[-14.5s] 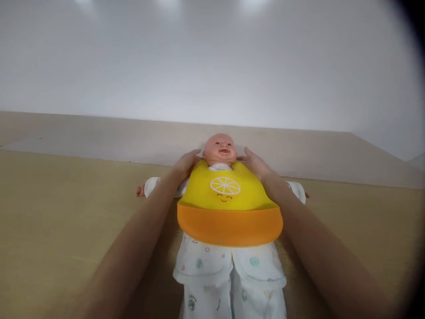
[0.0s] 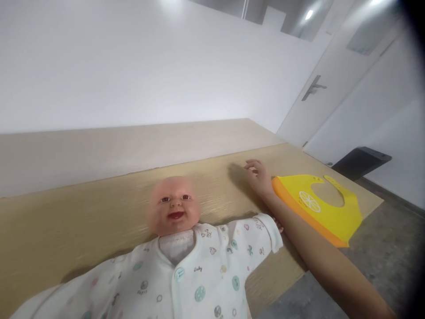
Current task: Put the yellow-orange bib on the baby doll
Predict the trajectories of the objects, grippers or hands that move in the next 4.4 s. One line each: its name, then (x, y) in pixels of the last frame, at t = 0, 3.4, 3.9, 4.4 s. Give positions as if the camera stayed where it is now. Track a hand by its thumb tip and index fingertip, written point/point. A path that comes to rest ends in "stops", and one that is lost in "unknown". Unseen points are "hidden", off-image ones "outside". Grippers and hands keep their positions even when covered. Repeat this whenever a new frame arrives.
baby doll in white pajamas: (189, 288) outside (194, 310) (193, 297)
left hand: (157, 190)/(170, 186) outside/(141, 316) unknown
right hand: (249, 170)/(245, 170) (240, 299)/(232, 272) (201, 192)/(200, 199) (187, 175)/(174, 200)

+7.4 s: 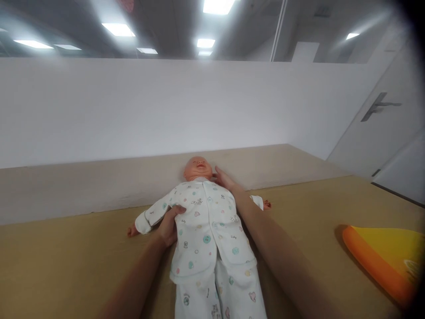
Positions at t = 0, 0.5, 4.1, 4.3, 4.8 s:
baby doll in white pajamas: (210, 230) (209, 231) (210, 249) stops
left hand: (186, 211)/(194, 205) (186, 211)/(194, 205) (166, 237)/(169, 242) (165, 240)/(168, 249) (166, 250)/(168, 258)

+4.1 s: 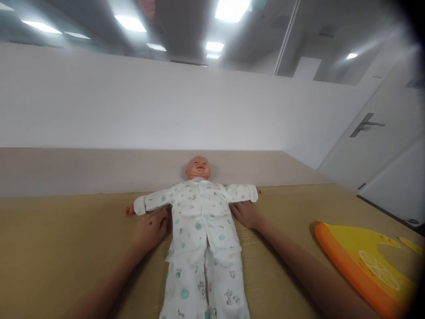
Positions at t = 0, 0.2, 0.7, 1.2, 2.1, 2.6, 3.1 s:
left hand: (165, 218)/(167, 224) (164, 220)/(166, 229) (165, 228)/(166, 235) (162, 223)/(167, 225) (170, 228)/(172, 224) (167, 230)/(170, 229) (171, 231)/(176, 224)

